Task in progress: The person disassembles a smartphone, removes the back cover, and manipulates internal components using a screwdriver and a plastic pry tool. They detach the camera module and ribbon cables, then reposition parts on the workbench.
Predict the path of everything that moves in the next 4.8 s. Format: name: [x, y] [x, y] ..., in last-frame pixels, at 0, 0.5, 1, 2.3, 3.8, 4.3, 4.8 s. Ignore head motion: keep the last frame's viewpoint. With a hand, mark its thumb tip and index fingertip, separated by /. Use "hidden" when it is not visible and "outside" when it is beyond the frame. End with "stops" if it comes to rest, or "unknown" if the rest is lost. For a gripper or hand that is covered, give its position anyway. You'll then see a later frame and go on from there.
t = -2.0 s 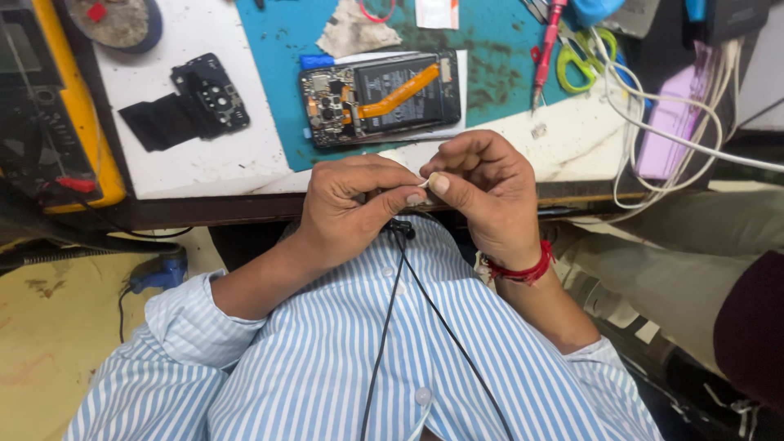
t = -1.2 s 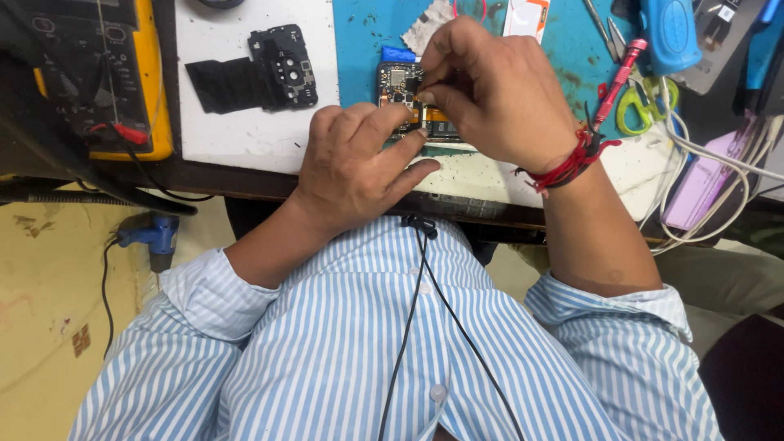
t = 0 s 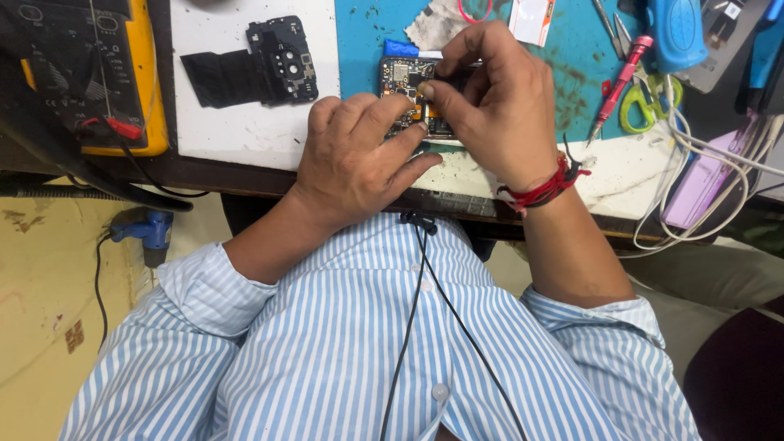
black motherboard cover with flap: [251, 69] [251, 69] [251, 69] [304, 105] [402, 89] [402, 102] [406, 106]
left hand: [434, 164]/[417, 128] [439, 163]/[411, 109] [447, 158]/[416, 81] [361, 154]/[320, 45] [397, 168]/[372, 99] stops
right hand: [429, 87]/[457, 64] [433, 73]/[453, 44] [518, 62]/[524, 62] [432, 195]/[460, 137] [394, 147]/[392, 91] [398, 135]/[399, 74] [399, 132]/[388, 78]

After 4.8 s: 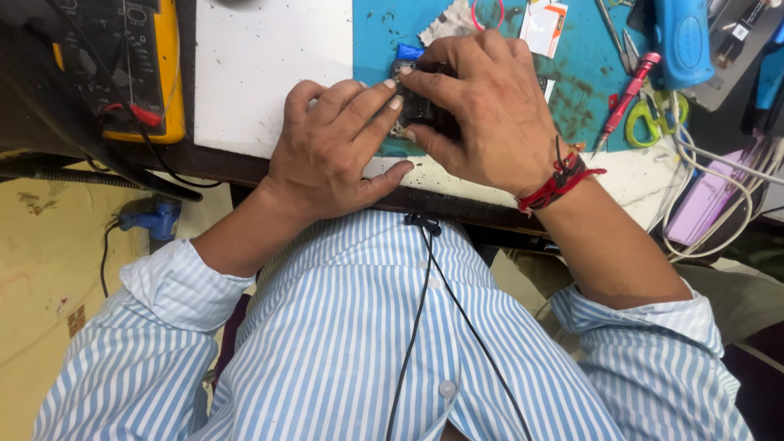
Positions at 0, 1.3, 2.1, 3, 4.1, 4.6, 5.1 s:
black motherboard cover with flap: [423, 109] [453, 98] [437, 121] [454, 109] stops
red precision screwdriver: [626, 100] [626, 100] [626, 100] [631, 90] [520, 51] [520, 74] [518, 75]
left hand: [408, 164]/[392, 101] [419, 184]/[424, 91] [412, 193]/[430, 95] [399, 185]/[429, 107] stops
right hand: [416, 133]/[409, 80] [443, 139]/[448, 110] [447, 132]/[445, 84] [635, 103]/[647, 84] [533, 52]/[587, 17] [539, 62]/[585, 34] [536, 65]/[583, 39]

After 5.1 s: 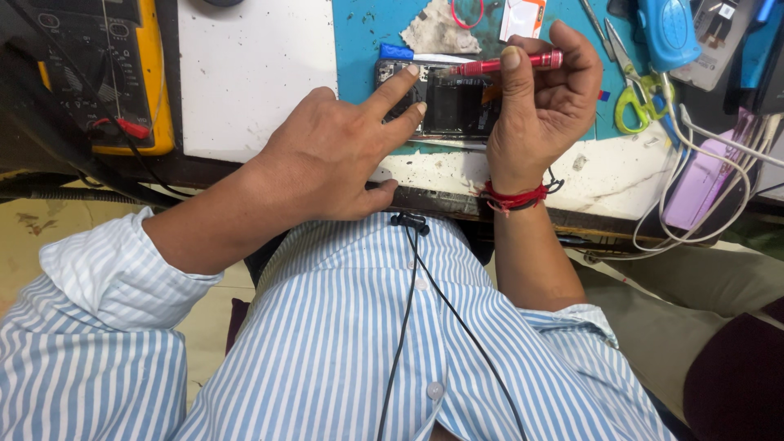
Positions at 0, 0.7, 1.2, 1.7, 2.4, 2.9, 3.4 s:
red precision screwdriver: [495, 66] [492, 71] [488, 77] [474, 91] [482, 89] hidden hidden
left hand: [383, 183]/[405, 107] [383, 186]/[407, 107] [393, 179]/[408, 107] [409, 190]/[410, 81] [410, 177]/[410, 86] [408, 177]/[411, 83] [397, 193]/[406, 80]
right hand: [513, 56]/[557, 29] [511, 64]/[553, 44] [506, 71]/[549, 51] [485, 97]/[521, 75] [488, 87]/[538, 44] [453, 75]/[473, 63] [450, 68]/[479, 43]

